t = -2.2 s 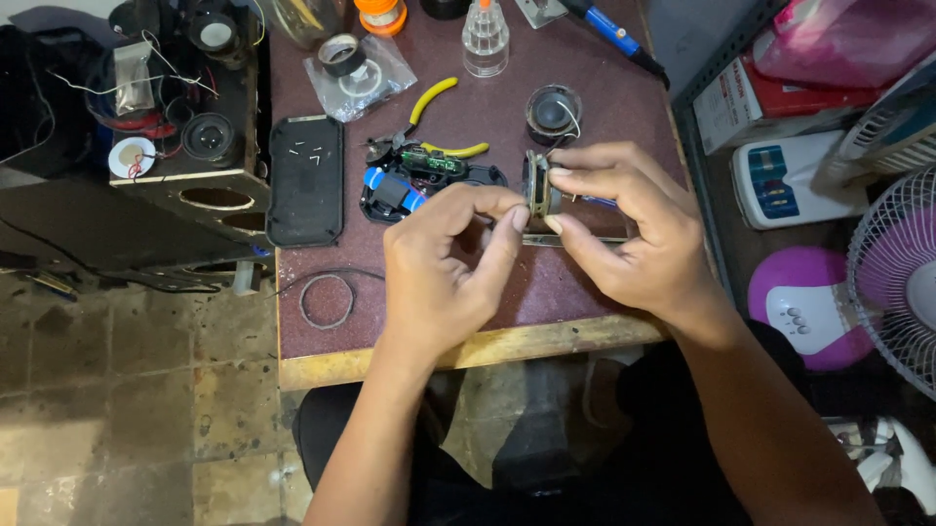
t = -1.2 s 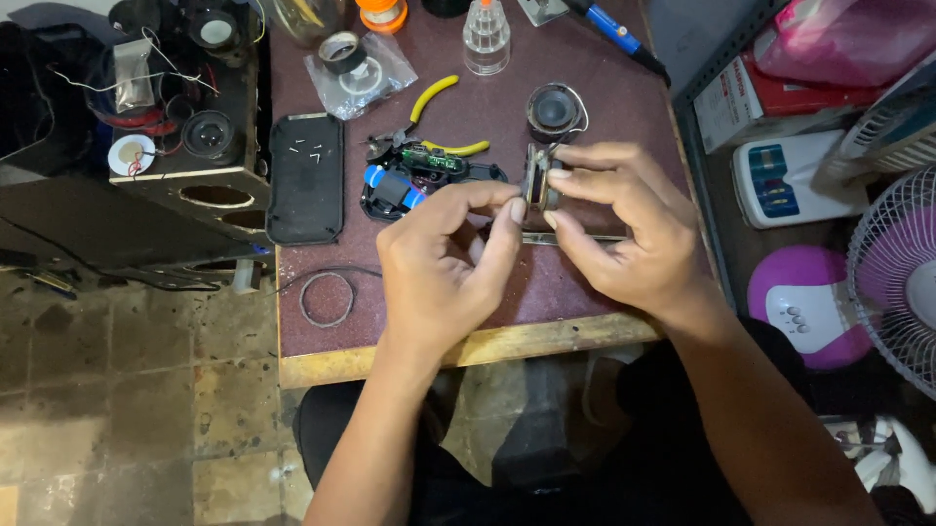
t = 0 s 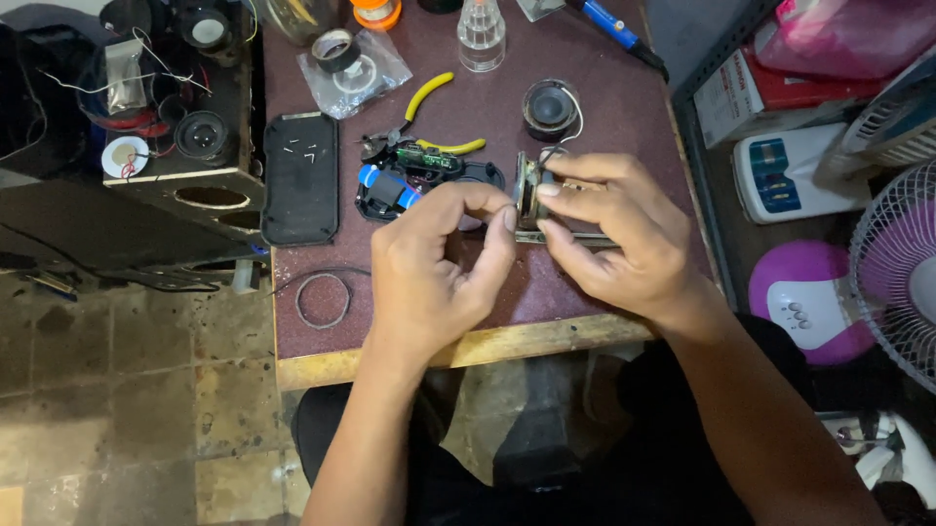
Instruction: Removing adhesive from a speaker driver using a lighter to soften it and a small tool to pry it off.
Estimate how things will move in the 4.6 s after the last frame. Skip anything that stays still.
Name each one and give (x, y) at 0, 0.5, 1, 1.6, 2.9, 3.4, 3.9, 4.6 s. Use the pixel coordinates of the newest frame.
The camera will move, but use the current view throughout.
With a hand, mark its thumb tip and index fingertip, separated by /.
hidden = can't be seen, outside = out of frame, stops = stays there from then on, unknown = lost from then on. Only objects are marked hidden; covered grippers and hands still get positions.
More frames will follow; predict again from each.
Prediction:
small round speaker driver with silver cone: (529, 190) (524, 187) (544, 163) (497, 162) (525, 191) (523, 184) (523, 189) (555, 227)
left hand: (502, 214)/(505, 215) (494, 209)/(498, 214) (541, 209)/(520, 144) (484, 190)/(476, 116) (527, 230)/(515, 147) (511, 218)/(515, 143) (487, 208)/(525, 142) (520, 210)/(567, 181)
right hand: (542, 212)/(549, 190) (535, 205)/(544, 190) (536, 210)/(595, 179) (540, 201)/(551, 176) (553, 211)/(546, 221) (545, 223)/(546, 205) (554, 230)/(555, 210) (576, 185)/(572, 180)

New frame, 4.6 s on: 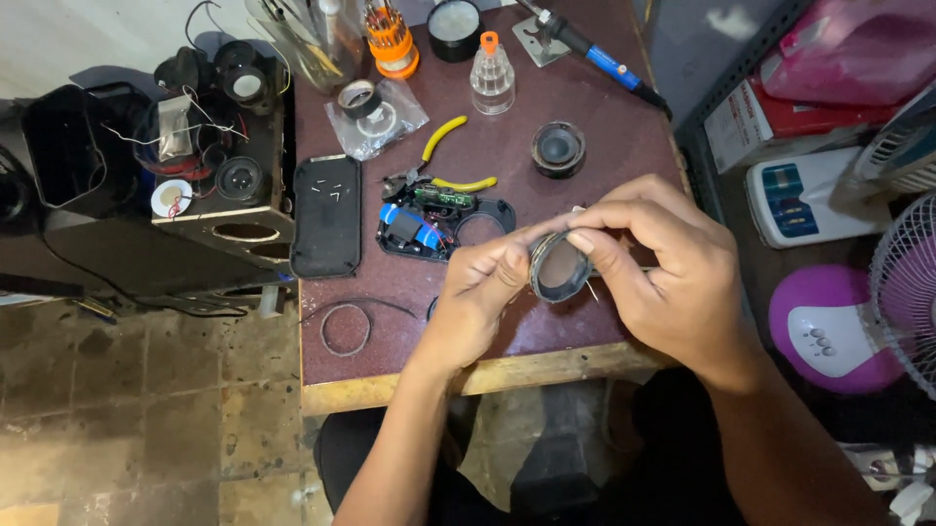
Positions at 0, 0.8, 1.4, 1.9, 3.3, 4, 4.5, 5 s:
small round speaker driver with silver cone: (560, 266) (528, 233) (529, 234) (538, 243) (529, 239) (532, 238) (519, 235) (527, 233)
left hand: (526, 252)/(571, 221) (491, 229)/(538, 207) (505, 227)/(536, 198) (504, 224)/(552, 217) (504, 221)/(535, 207) (502, 222)/(541, 213) (485, 220)/(530, 204) (499, 223)/(533, 203)
right hand: (578, 229)/(575, 223) (572, 229)/(574, 219) (544, 257)/(539, 262) (539, 266)/(539, 265) (539, 262)/(540, 262) (539, 261)/(540, 261) (524, 268)/(524, 260) (531, 262)/(532, 266)

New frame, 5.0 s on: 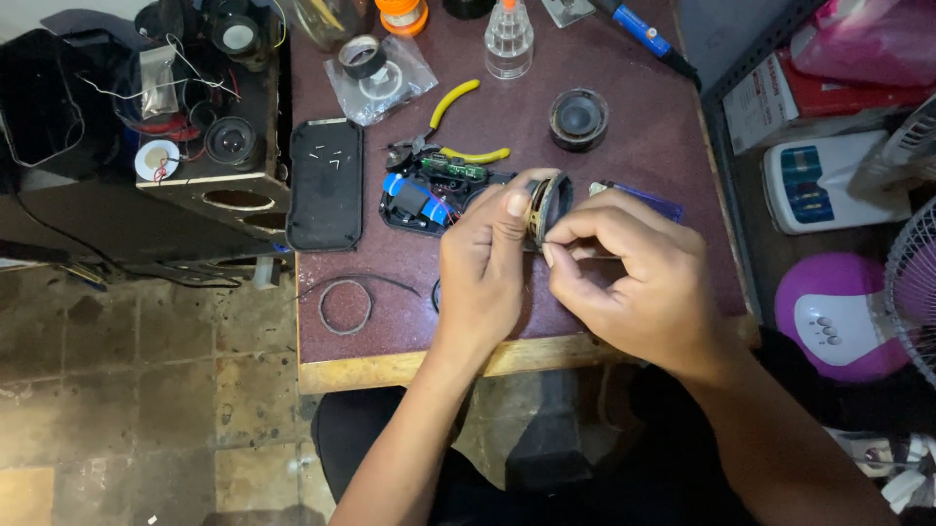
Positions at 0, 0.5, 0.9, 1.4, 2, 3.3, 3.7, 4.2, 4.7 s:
left hand: (519, 197)/(555, 177) (511, 195)/(547, 173) stops
right hand: (552, 241)/(554, 246) (556, 235)/(554, 241) (552, 234)/(553, 239) (546, 231)/(542, 228) (551, 232)/(553, 236) (558, 230)/(556, 228) (559, 229)/(558, 233) (547, 233)/(546, 225) (554, 230)/(552, 232)

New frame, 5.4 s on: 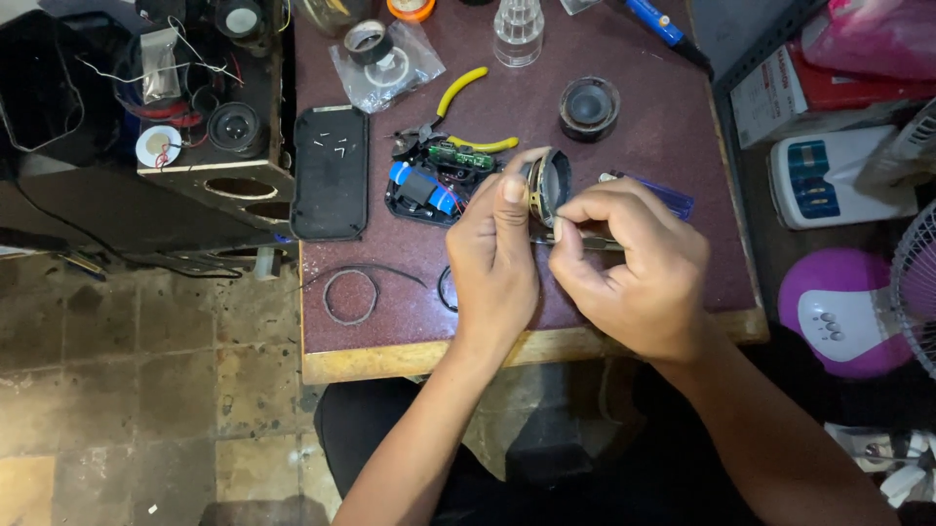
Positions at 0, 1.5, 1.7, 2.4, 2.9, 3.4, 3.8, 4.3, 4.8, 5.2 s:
small round speaker driver with silver cone: (547, 188) (491, 161) (480, 157) (489, 159) (511, 164) (511, 165) (526, 174) (553, 191) stops
purple disposable lighter: (648, 194) (644, 192) (627, 194) (615, 231) (585, 243) (584, 243) (661, 198) (635, 261) stops
left hand: (511, 181)/(547, 157) (466, 200)/(472, 126) (452, 197)/(462, 128) (487, 205)/(459, 113) (516, 211)/(484, 122) (513, 211)/(484, 122) (516, 217)/(513, 129) (546, 226)/(556, 149) (552, 227)/(562, 157) (548, 226)/(559, 157)
right hand: (570, 216)/(569, 217) (610, 188)/(614, 167) (613, 209)/(611, 167) (603, 224)/(589, 169) (575, 233)/(576, 195) (574, 234)/(570, 197) (613, 207)/(620, 172) (579, 228)/(574, 211) (584, 233)/(583, 219) (581, 231)/(581, 220)

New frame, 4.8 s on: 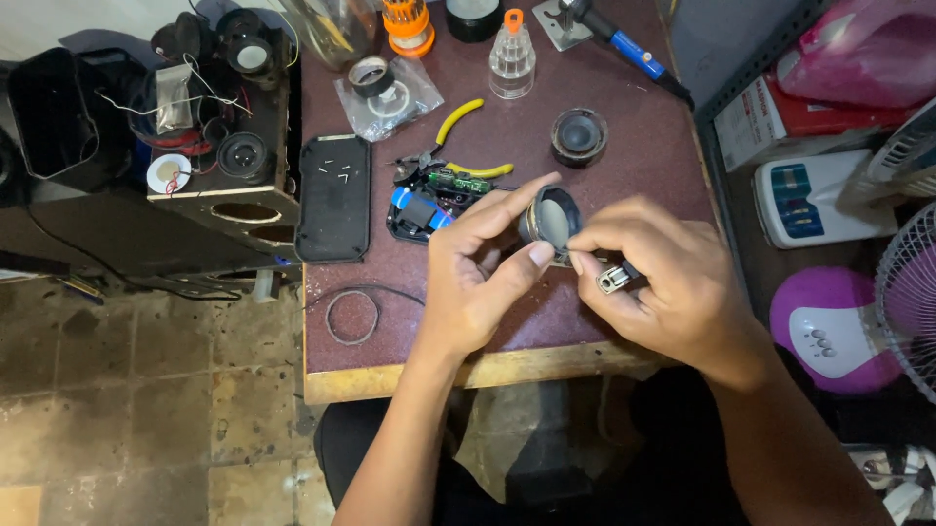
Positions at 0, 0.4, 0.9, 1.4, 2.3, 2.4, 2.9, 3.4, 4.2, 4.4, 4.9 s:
small round speaker driver with silver cone: (548, 221) (547, 221) (542, 218) (548, 220) (545, 220) (545, 220) (537, 217) (504, 202) (513, 205) (514, 204) (539, 215)
purple disposable lighter: (623, 276) (620, 274) (619, 273) (620, 273) (618, 274) (619, 275) (641, 259) (601, 281) (585, 287) (593, 277) (620, 268)
left hand: (546, 248)/(554, 184) (542, 247)/(551, 183) (540, 243)/(543, 181) (547, 245)/(552, 182) (541, 245)/(547, 183) (539, 245)/(549, 183) (526, 251)/(535, 176) (484, 237)/(491, 162) (495, 241)/(504, 163) (496, 236)/(503, 163) (529, 243)/(535, 177)
right hand: (576, 253)/(574, 241) (573, 251)/(572, 242) (564, 249)/(569, 234) (573, 248)/(574, 240) (573, 251)/(572, 245) (571, 252)/(573, 246) (568, 257)/(571, 241) (587, 248)/(567, 228) (571, 256)/(573, 249) (580, 250)/(582, 236) (554, 256)/(559, 240)

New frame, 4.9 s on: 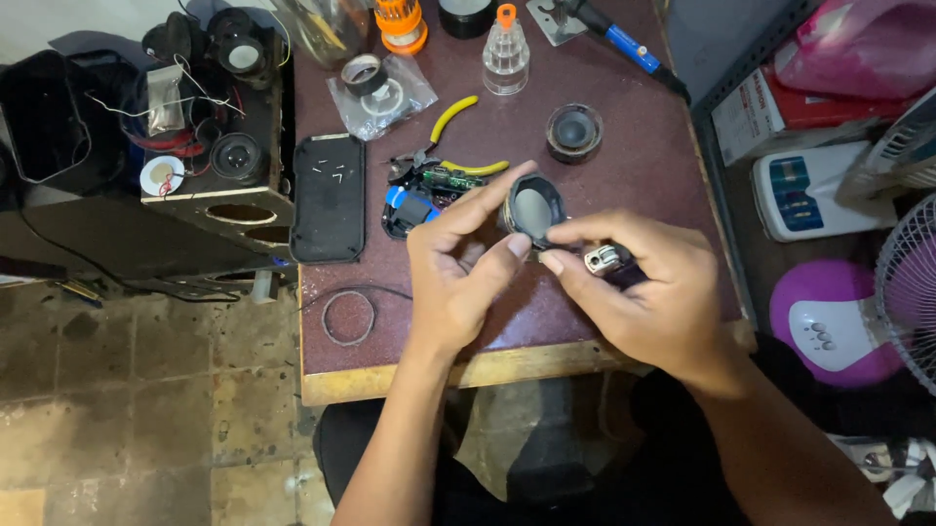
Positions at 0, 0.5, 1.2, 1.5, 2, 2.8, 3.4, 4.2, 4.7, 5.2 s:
small round speaker driver with silver cone: (532, 212) (538, 220) (536, 221) (540, 222) (542, 234) (538, 239) (543, 250) (538, 251) (520, 226) (512, 212)
purple disposable lighter: (614, 264) (624, 251) (630, 244) (627, 251) (643, 239) (647, 264) (636, 271) (629, 268) (641, 244) (591, 278)
left hand: (522, 241)/(528, 174) (526, 250)/(541, 183) (518, 244)/(538, 181) (526, 247)/(543, 183) (523, 252)/(552, 193) (505, 244)/(557, 203) (512, 247)/(566, 222) (511, 246)/(559, 241) (491, 229)/(542, 198) (483, 223)/(521, 178)
right hand: (548, 254)/(552, 237) (561, 248)/(562, 243) (564, 257)/(561, 241) (556, 255)/(557, 250) (571, 246)/(573, 244) (574, 270)/(566, 240) (570, 275)/(571, 263) (564, 263)/(565, 255) (639, 221)/(591, 192) (576, 255)/(582, 247)

